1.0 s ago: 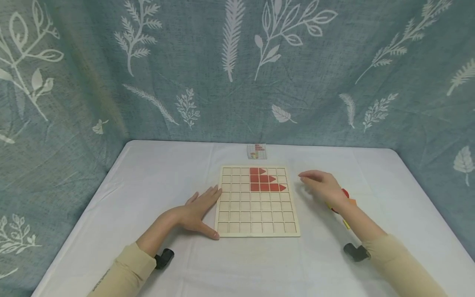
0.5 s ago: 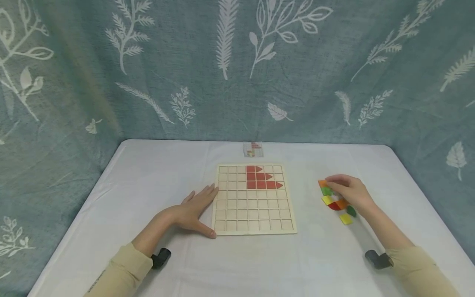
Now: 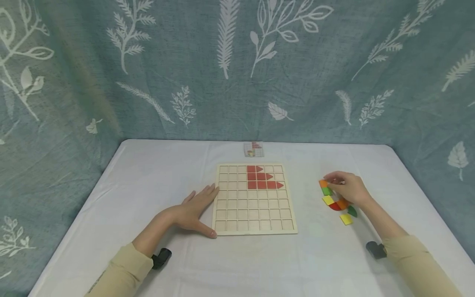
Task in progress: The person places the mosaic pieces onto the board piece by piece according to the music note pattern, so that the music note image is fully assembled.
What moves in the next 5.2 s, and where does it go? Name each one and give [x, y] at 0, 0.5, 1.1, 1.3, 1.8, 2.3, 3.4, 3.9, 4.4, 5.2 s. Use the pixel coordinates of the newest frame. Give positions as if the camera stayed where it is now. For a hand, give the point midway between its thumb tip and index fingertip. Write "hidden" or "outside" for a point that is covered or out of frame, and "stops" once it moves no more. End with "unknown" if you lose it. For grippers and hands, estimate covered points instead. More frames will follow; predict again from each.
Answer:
orange square tile: [324, 183] [320, 185] [302, 184] [283, 188] [256, 196] [251, 195] stops
green square tile: [327, 191] [327, 191] [327, 191] [327, 191] [327, 191] [327, 191] hidden [327, 195] [323, 193] [284, 196]
right hand: [314, 181] [308, 185] [292, 184] [274, 188] [247, 195] [242, 195] [309, 191] [315, 193] [313, 192] [275, 196]

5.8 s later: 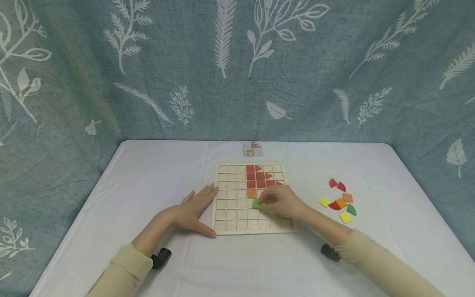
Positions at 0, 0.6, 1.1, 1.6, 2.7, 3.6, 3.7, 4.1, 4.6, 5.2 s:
orange square tile: [341, 203] [341, 203] [341, 203] hidden [322, 196] [255, 214] stops
right hand: [249, 204] [245, 203] [269, 197] [321, 198] [311, 195] [247, 214] [245, 214] [246, 214] [282, 206] [318, 207]

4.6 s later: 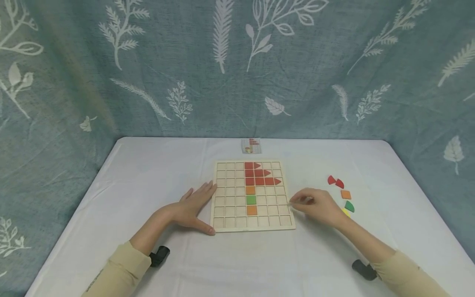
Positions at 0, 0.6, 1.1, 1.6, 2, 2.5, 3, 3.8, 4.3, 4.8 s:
red quarter-circle tile: [330, 205] [328, 205] [321, 203] [280, 210] [255, 220] stops
yellow square tile: [321, 197] [321, 197] [321, 197] [321, 197] [321, 197] [321, 197] [321, 197] [320, 196] [304, 197] [262, 203]
right hand: [281, 203] [317, 204] [310, 203] [270, 210] [244, 219] [242, 218] [269, 205] [310, 195] [294, 196] [253, 203]

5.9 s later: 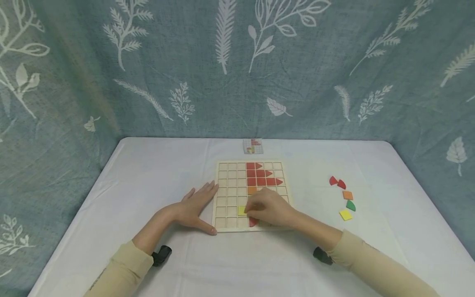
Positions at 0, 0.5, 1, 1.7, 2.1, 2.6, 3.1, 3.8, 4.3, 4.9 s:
yellow square tile: [345, 215] [345, 215] [345, 215] [329, 209] [295, 202] [253, 215] [243, 221] stops
right hand: [238, 211] [279, 205] [330, 212] [316, 208] [284, 201] [245, 216] [235, 222] [252, 206] [308, 192] [334, 193]

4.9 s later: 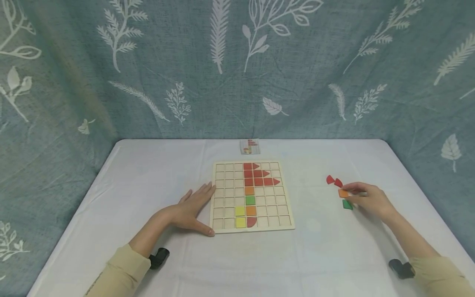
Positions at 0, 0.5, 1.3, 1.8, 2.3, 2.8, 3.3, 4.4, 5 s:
orange square tile: [344, 193] [339, 192] [302, 192] [276, 200] [243, 211] [229, 212] stops
green quarter-circle tile: [347, 205] [347, 205] [347, 205] [347, 205] [347, 205] [347, 205] [347, 205] [346, 200] [335, 196]
right hand: [331, 191] [328, 191] [292, 191] [265, 200] [234, 211] [220, 212] [235, 207] [333, 202] [323, 196]

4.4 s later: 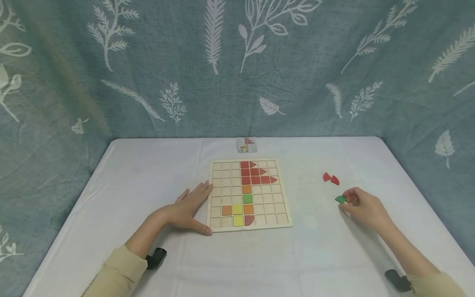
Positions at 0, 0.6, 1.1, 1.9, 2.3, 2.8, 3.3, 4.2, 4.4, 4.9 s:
green quarter-circle tile: [341, 199] [331, 196] [294, 194] [231, 221] stops
right hand: [329, 200] [319, 195] [284, 194] [224, 221] [219, 224] [224, 217] [272, 191] [320, 181] [320, 181] [313, 174]

